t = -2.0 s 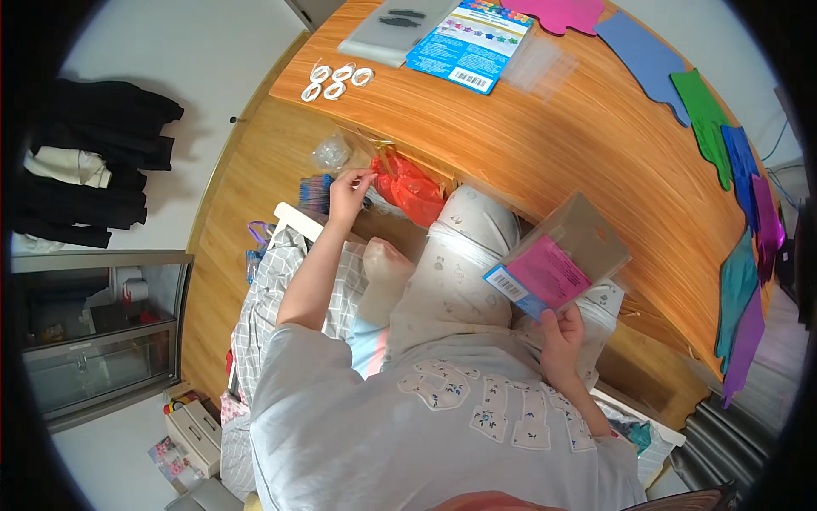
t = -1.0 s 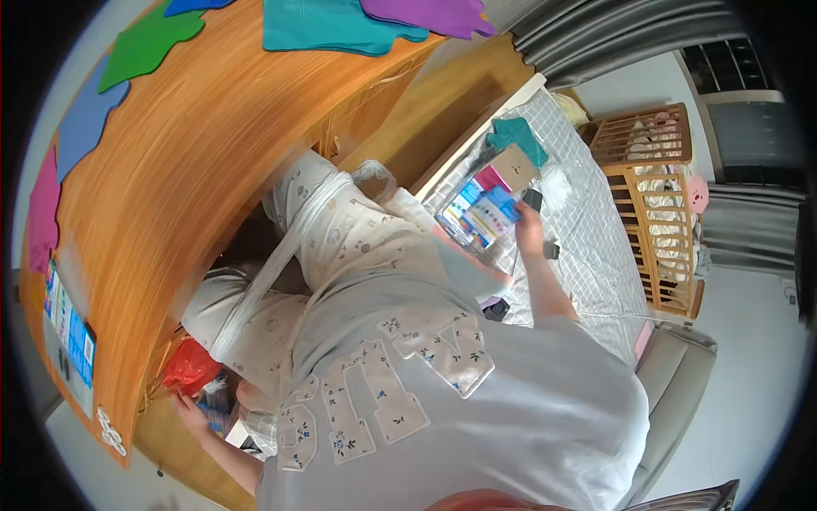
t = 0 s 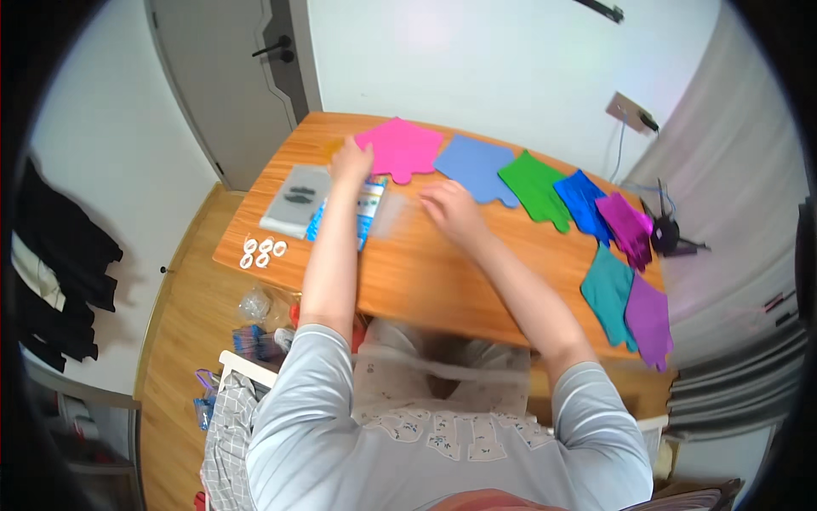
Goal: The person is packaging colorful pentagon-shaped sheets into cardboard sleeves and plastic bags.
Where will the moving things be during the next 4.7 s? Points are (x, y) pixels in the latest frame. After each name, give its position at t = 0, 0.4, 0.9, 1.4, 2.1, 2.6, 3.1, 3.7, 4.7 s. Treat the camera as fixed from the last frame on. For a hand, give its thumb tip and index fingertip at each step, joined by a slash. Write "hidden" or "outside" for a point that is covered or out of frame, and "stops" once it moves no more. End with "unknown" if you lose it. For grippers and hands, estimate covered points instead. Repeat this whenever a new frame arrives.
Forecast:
pink pentagon foil sheet: (401, 148) (407, 143) (410, 143) (484, 102) (501, 164) (490, 159) (496, 160) (540, 105) (560, 190)
light blue pentagon foil sheet: (477, 167) (477, 167) (477, 167) (477, 167) (460, 163) (455, 170) (460, 170) (532, 136) (526, 168)
left hand: (369, 143)/(352, 137) (379, 166)/(365, 151) (382, 170)/(374, 162) (393, 169)/(383, 175) (474, 195)/(466, 182) (471, 197)/(463, 174) (479, 201)/(480, 177) (482, 200)/(477, 189) (487, 202)/(492, 185)
right hand: (425, 203)/(423, 193) (385, 172)/(382, 169) (389, 175)/(389, 170) (524, 89)/(519, 91) (490, 207)/(488, 196) (482, 186)/(485, 186) (488, 181)/(492, 187) (567, 115)/(565, 123) (540, 221)/(542, 216)

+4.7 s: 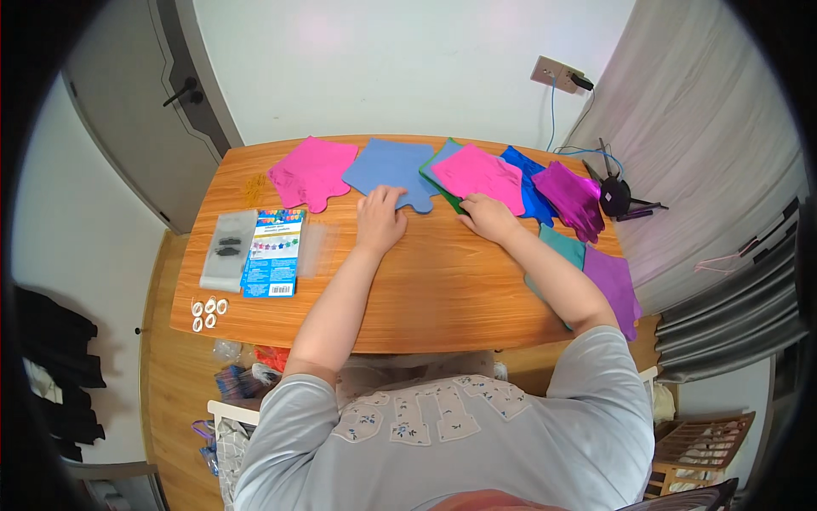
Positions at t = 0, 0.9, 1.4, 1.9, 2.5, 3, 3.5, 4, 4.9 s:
pink pentagon foil sheet: (480, 176) (499, 175) hidden hidden hidden (572, 182) (560, 185) (549, 187) (577, 196)
light blue pentagon foil sheet: (440, 160) (476, 156) (487, 138) (536, 117) (552, 161) (536, 148) (559, 164) (512, 163) (539, 176)
green pentagon foil sheet: (440, 183) (479, 174) (494, 175) (575, 132) (585, 190) (573, 173) (560, 158) hidden hidden
dark blue pentagon foil sheet: (530, 183) (530, 183) (530, 183) (530, 183) (530, 183) (530, 183) (539, 163) (513, 178) (618, 142)
left hand: (402, 210)/(402, 192) (465, 216)/(465, 190) (474, 217)/(466, 191) (475, 222)/(457, 190) (481, 201)/(463, 170) (473, 195)/(454, 166) (471, 202)/(454, 170) (498, 207)/(497, 185) (518, 220)/(513, 206)
right hand: (464, 214)/(466, 207) (485, 178)/(491, 180) (504, 161)/(508, 165) (605, 105)/(610, 106) (611, 174)/(605, 164) (529, 209)/(527, 198) (547, 185)/(549, 188) (521, 206)/(523, 205) (634, 152)/(636, 148)

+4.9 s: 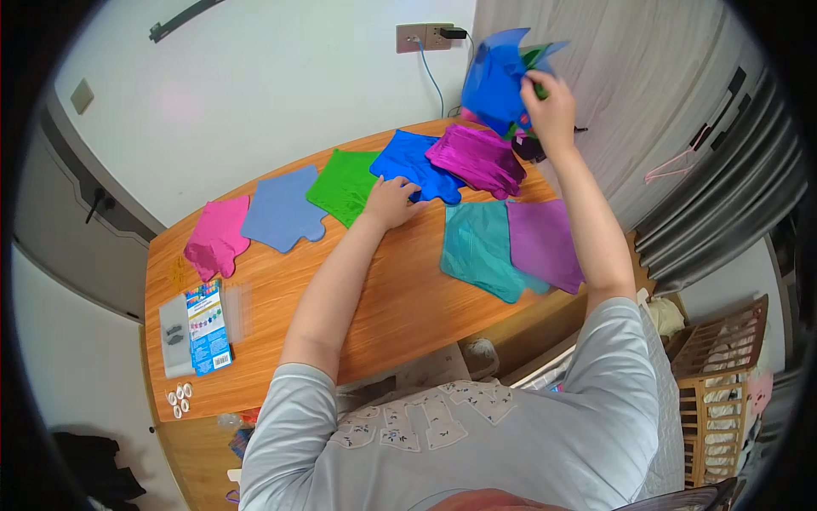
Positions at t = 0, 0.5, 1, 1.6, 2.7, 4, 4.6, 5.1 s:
pink pentagon foil sheet: (483, 154) (503, 153) (507, 156) hidden hidden hidden hidden (358, 374)
light blue pentagon foil sheet: (433, 150) (451, 151) (459, 148) hidden hidden hidden hidden hidden
dark blue pentagon foil sheet: (495, 82) (490, 182) (489, 167) (490, 155) (709, 250) (296, 289) (317, 293) (289, 310)
magenta pentagon foil sheet: (477, 158) (477, 158) (488, 175) (525, 191) (641, 260) (315, 355) (318, 361) (291, 374)
left hand: (426, 205)/(418, 191) (432, 207)/(422, 188) (444, 203)/(439, 182) (471, 196)/(475, 185) (476, 180)/(468, 160) (293, 309)/(288, 298) (305, 295)/(295, 292) (300, 290)/(309, 292)
right hand: (521, 84)/(523, 79) (498, 189)/(494, 183) (493, 188)/(501, 184) (489, 192)/(493, 190) (650, 256)/(661, 247) (393, 271)/(384, 241) (414, 316)/(411, 307) (366, 343)/(356, 331)

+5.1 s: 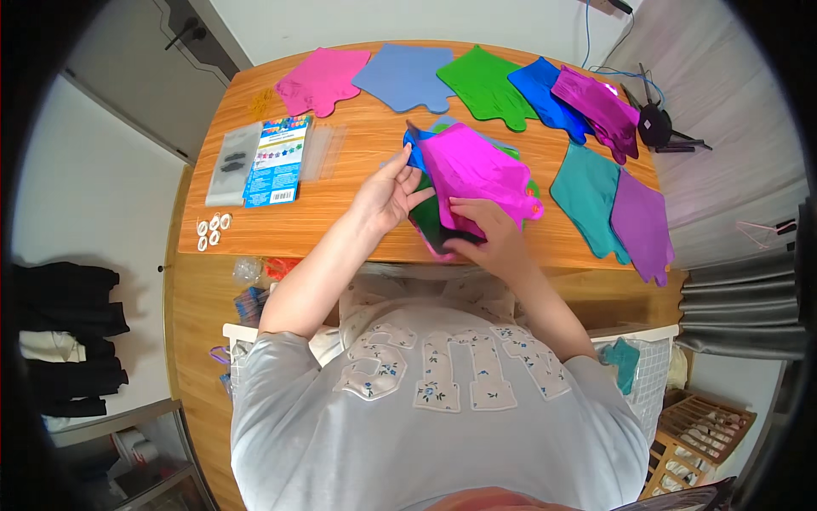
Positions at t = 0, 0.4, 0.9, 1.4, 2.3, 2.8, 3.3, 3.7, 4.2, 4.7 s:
light blue pentagon foil sheet: hidden hidden (441, 235) (443, 214) hidden hidden hidden hidden hidden hidden
green pentagon foil sheet: (429, 224) (429, 224) (454, 212) (419, 183) (465, 239) (484, 264) stops
dark blue pentagon foil sheet: (416, 148) (417, 148) (415, 162) (415, 145) (417, 188) (424, 175) stops
magenta pentagon foil sheet: (479, 176) (496, 166) (497, 173) (493, 172) (518, 195) (536, 190) stops
purple pentagon foil sheet: (641, 224) (641, 224) (641, 224) (641, 224) (641, 224) (641, 224) (647, 211) (643, 213) (639, 211) (758, 249)
left hand: (402, 151)/(410, 157) (399, 164)/(411, 172) (438, 231)/(438, 223) (439, 232)/(440, 213) (427, 270)/(444, 259) (429, 264)/(441, 259) (396, 263)/(393, 257) (551, 252)/(575, 236) (612, 226)/(627, 209) (612, 223)/(614, 204)
right hand: (457, 227)/(454, 209) (480, 212)/(487, 195) (475, 227)/(470, 216) (465, 225)/(470, 216) (459, 267)/(463, 254) (624, 239)/(629, 230) (621, 224)/(625, 223) (625, 219)/(629, 225) (644, 214)/(643, 216) (753, 257)/(757, 251)

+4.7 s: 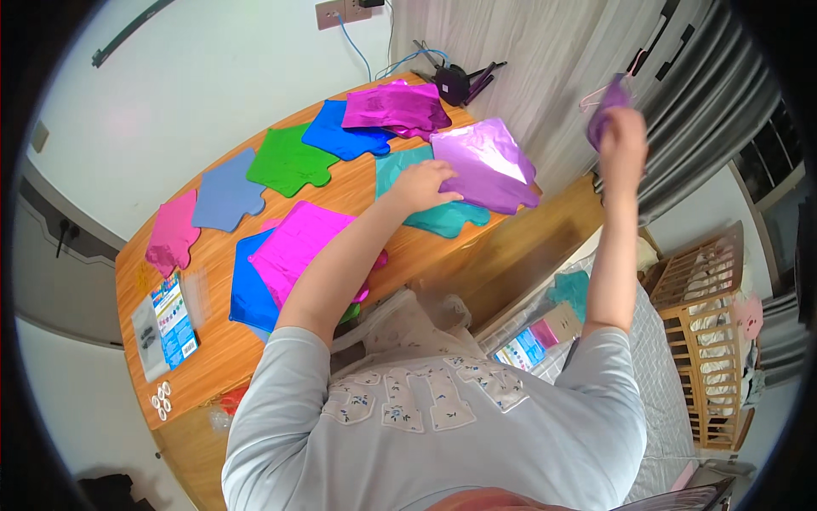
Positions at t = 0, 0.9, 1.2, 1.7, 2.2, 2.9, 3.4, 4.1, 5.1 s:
green pentagon foil sheet: (350, 312) (350, 312) (350, 312) (350, 312) (350, 312) (350, 312) (282, 347) hidden hidden
dark blue pentagon foil sheet: (249, 284) (249, 284) (249, 284) (249, 284) (249, 284) (240, 302) (233, 259) (235, 255) hidden
magenta pentagon foil sheet: (300, 245) (300, 245) (300, 245) (300, 245) (300, 245) (300, 245) (250, 239) hidden hidden
purple pentagon foil sheet: (610, 109) (441, 172) (452, 164) (458, 158) (373, 216) (319, 263) (300, 282) stops
teal pentagon foil sheet: (415, 192) (405, 210) (423, 206) (403, 167) (333, 267) (372, 250) (350, 311) (337, 323) (330, 329)
left hand: (459, 197)/(454, 180) (399, 212)/(400, 196) (407, 215)/(409, 186) (463, 198)/(450, 169) (472, 197)/(467, 156) (254, 322)/(238, 269) (266, 333)/(248, 264) (259, 326)/(246, 276) (253, 325)/(245, 293)
right hand: (610, 119)/(609, 111) (420, 210)/(424, 209) (434, 184)/(438, 187) (433, 187)/(437, 184) (391, 298)/(374, 289) (350, 317)/(323, 299) (335, 262)/(327, 223) (375, 269)/(348, 221) (364, 266)/(340, 235)

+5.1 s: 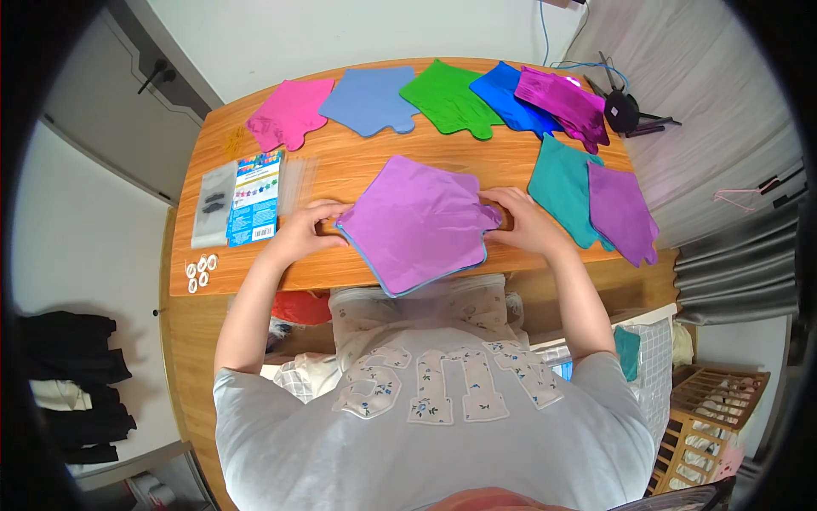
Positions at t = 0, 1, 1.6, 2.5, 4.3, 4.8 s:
purple pentagon foil sheet: (416, 222) (417, 237) (422, 271) (423, 240) (416, 216) (416, 216)
left hand: (344, 240)/(352, 205) (393, 278)/(410, 289) (373, 296)/(393, 307) (347, 241)/(351, 225) (334, 363)/(335, 346) (315, 349)/(315, 332)
right hand: (488, 235)/(480, 195) (492, 257)/(490, 220) (479, 317)/(491, 286) (489, 267)/(491, 236) (455, 338)/(457, 322) (476, 320)/(479, 305)

